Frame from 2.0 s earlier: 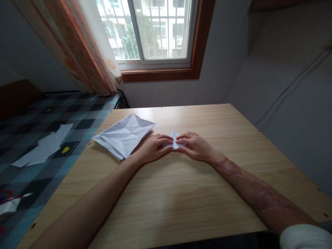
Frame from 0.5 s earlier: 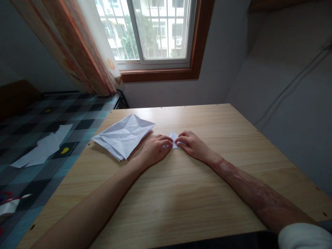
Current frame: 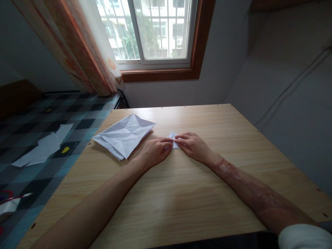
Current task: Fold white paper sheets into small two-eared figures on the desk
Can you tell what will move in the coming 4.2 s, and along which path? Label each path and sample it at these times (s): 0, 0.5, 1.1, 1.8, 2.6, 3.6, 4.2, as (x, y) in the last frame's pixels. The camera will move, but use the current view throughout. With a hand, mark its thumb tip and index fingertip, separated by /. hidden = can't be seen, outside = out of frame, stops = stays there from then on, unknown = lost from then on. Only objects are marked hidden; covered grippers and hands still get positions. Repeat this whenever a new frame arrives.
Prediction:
left hand: (172, 147)/(175, 147) (171, 146)/(173, 147) (173, 146)/(172, 145) (172, 146)/(174, 142) (164, 141)/(166, 139) (167, 148)/(171, 150) (171, 150)/(172, 145)
right hand: (178, 145)/(173, 143) (179, 147)/(174, 146) (178, 149)/(175, 150) (181, 144)/(180, 139) (180, 145)/(179, 139) (182, 139)/(184, 144) (181, 139)/(184, 147)

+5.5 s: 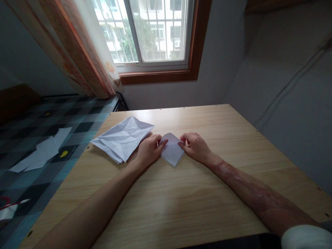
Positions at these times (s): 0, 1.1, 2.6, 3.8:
left hand: (167, 141)/(160, 147) (168, 145)/(165, 146) (172, 150)/(169, 148) (178, 162)/(174, 150)
right hand: (180, 144)/(182, 144) (178, 146)/(177, 148) (177, 150)/(175, 146) (183, 142)/(186, 146)

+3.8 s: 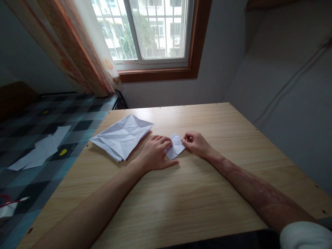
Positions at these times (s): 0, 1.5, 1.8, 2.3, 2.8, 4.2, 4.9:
left hand: (177, 160)/(173, 149) (174, 156)/(176, 144) (172, 152)/(174, 148) (167, 143)/(165, 141) (167, 141)/(162, 143) (168, 145)/(167, 143) (166, 141)/(164, 144)
right hand: (182, 141)/(185, 144) (184, 145)/(175, 139) (182, 146)/(174, 140) (180, 142)/(178, 144) (182, 142)/(180, 142) (180, 140)/(187, 147) (181, 147)/(176, 149)

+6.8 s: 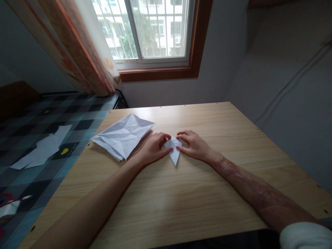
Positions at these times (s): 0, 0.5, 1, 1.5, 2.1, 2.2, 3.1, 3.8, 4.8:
small folded white paper: (174, 149) (174, 148) (176, 150) (175, 151) (174, 152) (174, 152) (175, 139) (179, 137) (176, 139)
left hand: (173, 149)/(171, 141) (171, 147)/(171, 140) (169, 144)/(170, 145) (174, 149)/(171, 149) (179, 167)/(171, 149) (179, 166)/(172, 149) (171, 148)/(176, 147) (171, 149)/(176, 149) (170, 143)/(170, 139)
right hand: (178, 147)/(175, 140) (179, 146)/(177, 139) (180, 142)/(178, 145) (178, 148)/(179, 149) (176, 147)/(180, 148) (177, 146)/(180, 147) (176, 148)/(173, 134) (182, 139)/(181, 130) (180, 142)/(179, 137)

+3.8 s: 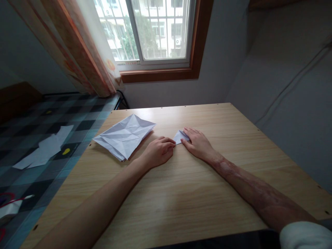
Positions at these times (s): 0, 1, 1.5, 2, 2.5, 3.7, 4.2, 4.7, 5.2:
small folded white paper: (179, 138) (177, 139) (177, 141) (176, 141) (174, 143) (176, 141) (178, 147) stops
left hand: (172, 150)/(177, 149) (171, 144)/(171, 139) (173, 147)/(173, 144) (170, 142)/(171, 142) (166, 142)/(171, 143) (170, 148)/(174, 144) (176, 150)/(173, 145) (175, 150)/(173, 142) (182, 160)/(181, 149)
right hand: (182, 140)/(182, 131) (181, 143)/(180, 138) (183, 140)/(180, 141) (184, 141)/(181, 141) (180, 145)/(182, 145) (184, 145)/(181, 147) (182, 147)/(178, 142) (183, 143)/(180, 135) (183, 141)/(181, 138)

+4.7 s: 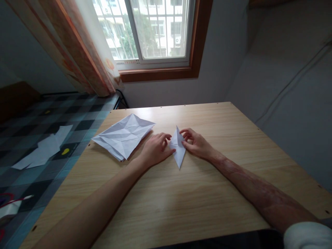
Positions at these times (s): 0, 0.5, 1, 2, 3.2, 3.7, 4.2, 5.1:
small folded white paper: (178, 147) (177, 146) (177, 143) (179, 144) (179, 151) (179, 152) (179, 153) (179, 155)
left hand: (175, 150)/(173, 142) (182, 160)/(180, 148) (171, 151)/(174, 148) (178, 147)/(176, 146) (181, 155)/(177, 146) (181, 154)/(175, 146) (181, 154)/(176, 146) (180, 154)/(176, 143)
right hand: (183, 142)/(179, 135) (183, 140)/(181, 138) (185, 144)/(177, 138) (186, 133)/(189, 127) (180, 144)/(178, 131) (181, 144)/(176, 131) (181, 144)/(175, 131) (181, 142)/(177, 141)

